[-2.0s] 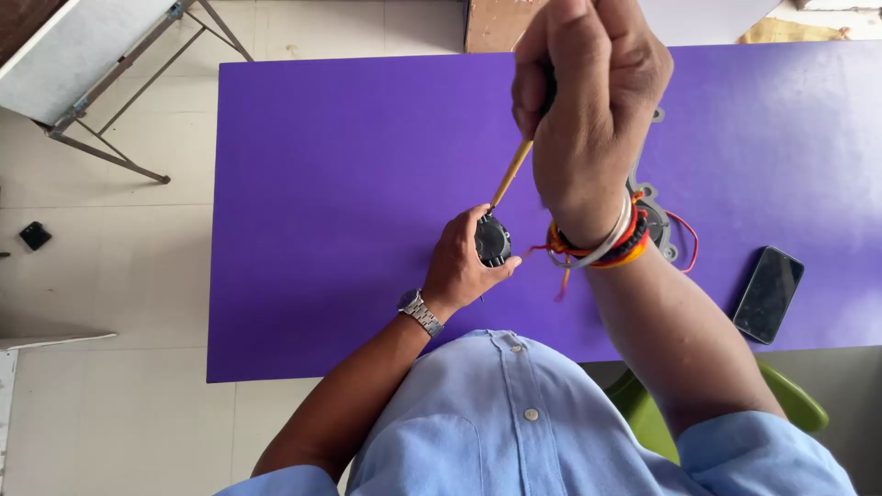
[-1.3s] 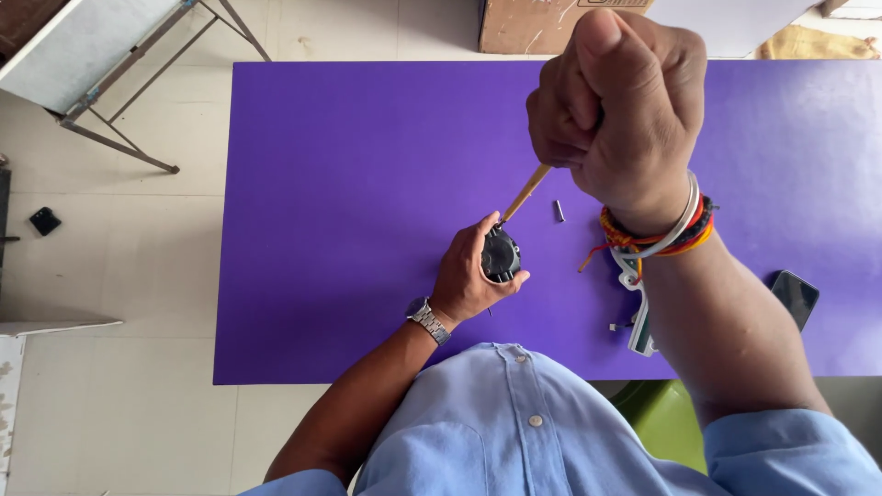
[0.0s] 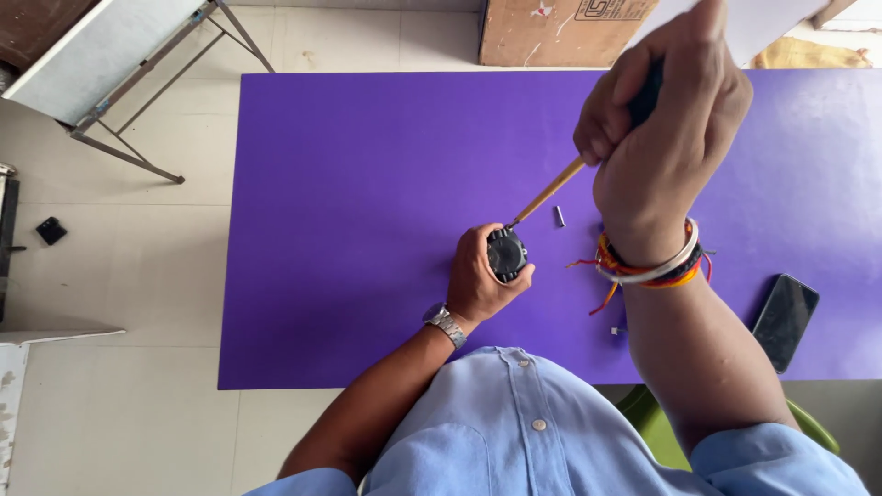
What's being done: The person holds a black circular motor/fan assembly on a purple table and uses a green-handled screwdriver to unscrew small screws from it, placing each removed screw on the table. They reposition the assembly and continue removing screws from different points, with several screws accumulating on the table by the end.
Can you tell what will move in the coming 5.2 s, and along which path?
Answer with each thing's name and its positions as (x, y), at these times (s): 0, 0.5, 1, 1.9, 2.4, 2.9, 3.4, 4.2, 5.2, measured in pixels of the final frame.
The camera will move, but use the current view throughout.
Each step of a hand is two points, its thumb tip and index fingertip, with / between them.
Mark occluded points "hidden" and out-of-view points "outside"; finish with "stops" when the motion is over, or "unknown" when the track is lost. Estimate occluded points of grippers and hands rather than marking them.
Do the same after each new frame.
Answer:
green-handled screwdriver: (586, 158) (569, 165) (545, 181) (563, 151) (536, 171) (553, 153) (561, 159) (563, 155) (568, 140)
right hand: (729, 26)/(635, 107) (669, 46)/(629, 146) (615, 106)/(605, 176) (533, 132)/(577, 84) (524, 194)/(540, 161) (530, 182)/(541, 150) (522, 180)/(554, 154) (531, 178)/(541, 164) (539, 176)/(547, 142)

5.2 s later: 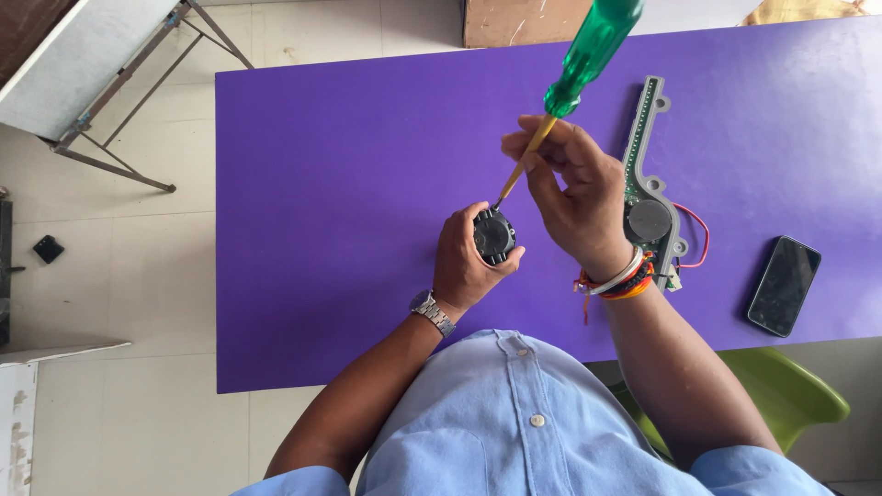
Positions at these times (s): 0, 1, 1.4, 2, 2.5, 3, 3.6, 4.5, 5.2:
right hand: (521, 162)/(527, 126) (513, 151)/(524, 134) (508, 158)/(531, 113) (515, 151)/(526, 120) (520, 153)/(545, 87) (519, 155)/(524, 118) (508, 161)/(524, 142) (514, 156)/(525, 137) (514, 162)/(522, 146)

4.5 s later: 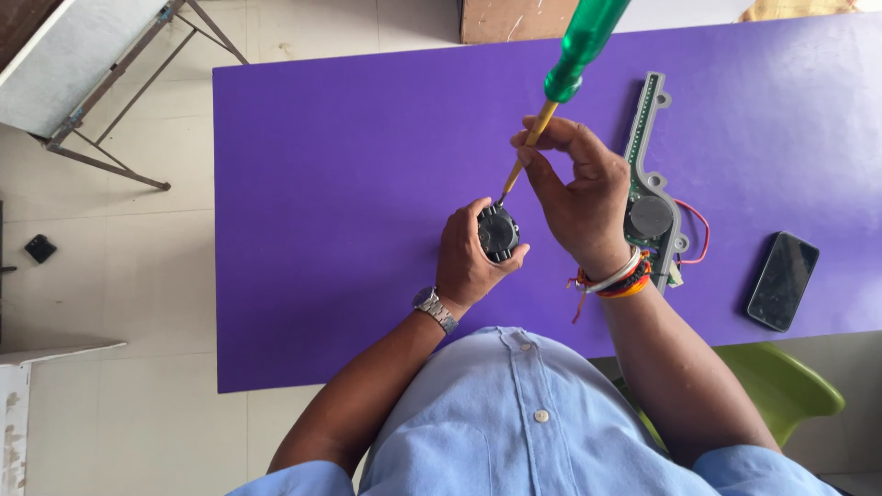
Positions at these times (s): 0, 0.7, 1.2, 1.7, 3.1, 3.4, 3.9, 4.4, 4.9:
green-handled screwdriver: (550, 109) (549, 123) (562, 111) (548, 126) (530, 226) stops
right hand: (517, 151)/(529, 132) (517, 158)/(526, 142) (527, 153)/(531, 121) (531, 168)/(524, 135) (531, 207)/(535, 203) (498, 198)/(517, 203) (511, 205)/(501, 197) (524, 220)/(538, 175) (530, 225)/(545, 177)

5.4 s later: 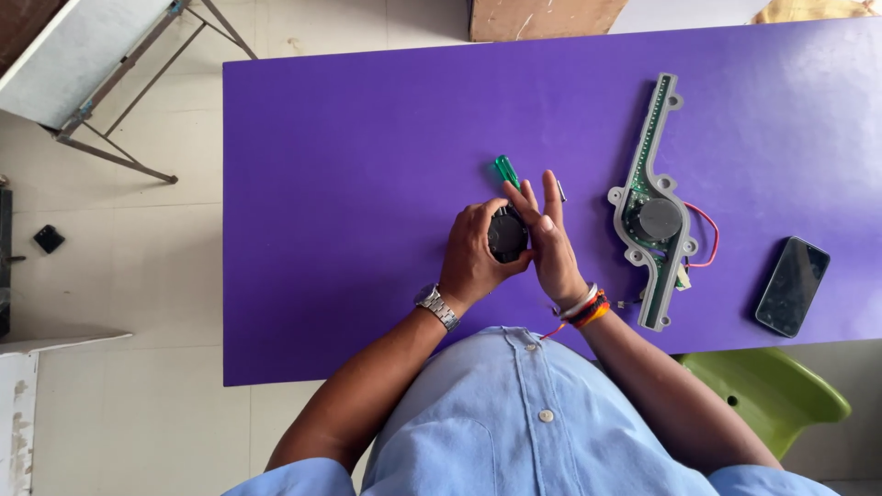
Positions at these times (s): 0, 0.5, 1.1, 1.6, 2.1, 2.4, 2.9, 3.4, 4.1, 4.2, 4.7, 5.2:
left hand: (531, 253)/(505, 202) (533, 254)/(501, 198) (532, 253)/(502, 201) (530, 252)/(501, 195) (532, 256)/(486, 186) stops
right hand: (544, 218)/(550, 172) (549, 219)/(552, 171) (561, 240)/(553, 185) (546, 220)/(543, 173) (549, 217)/(542, 161) (556, 236)/(548, 178) (514, 212)/(507, 202) (512, 211)/(508, 204) (513, 213)/(503, 193) (510, 208)/(516, 198) (516, 216)/(520, 205) (511, 218)/(516, 208)

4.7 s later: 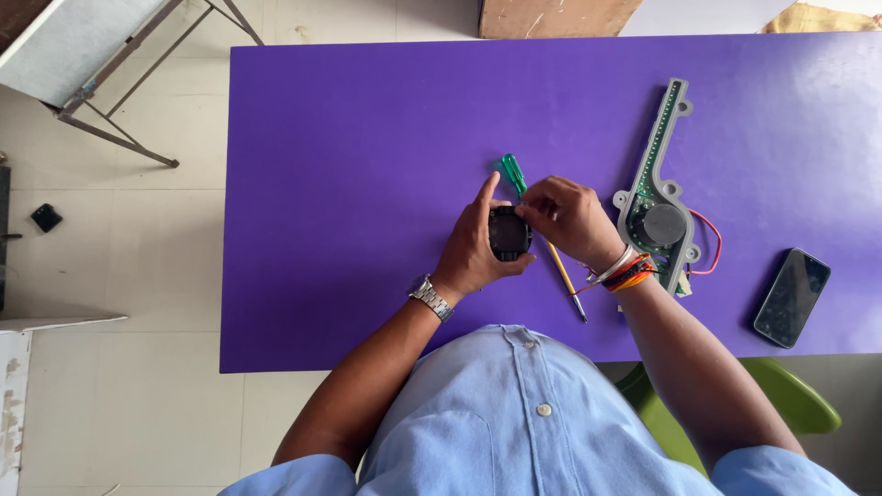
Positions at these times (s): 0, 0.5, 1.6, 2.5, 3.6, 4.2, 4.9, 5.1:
left hand: (532, 262)/(494, 172) (532, 262)/(494, 173) (531, 260)/(493, 171) (532, 262)/(495, 173) (532, 263)/(498, 174) (532, 262)/(498, 175) (530, 259)/(517, 194) (531, 258)/(515, 198)

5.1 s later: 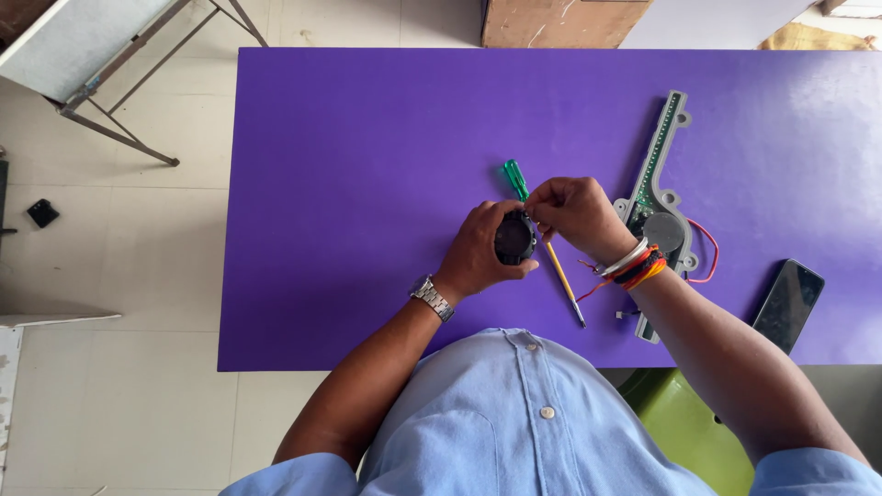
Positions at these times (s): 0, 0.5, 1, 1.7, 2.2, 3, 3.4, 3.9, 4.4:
small silver screw: (528, 211) (558, 184) (557, 190) (556, 194) (546, 191) stops
thick silver screw: hidden (567, 196) (567, 196) (567, 190) (586, 181) stops
left hand: (532, 265)/(519, 205) (533, 266)/(522, 205) (533, 265)/(520, 203) (532, 266)/(516, 203) (496, 271)/(480, 189) (491, 295)/(465, 217) (495, 303)/(454, 228) (498, 298)/(475, 241) (508, 301)/(482, 263)
right hand: (533, 209)/(530, 211) (580, 180)/(575, 180) (571, 209)/(570, 204) (557, 214)/(553, 206) (550, 256)/(552, 244) (541, 245)/(544, 221) (539, 217)/(532, 203) (526, 197)/(514, 189) (504, 186)/(495, 173)

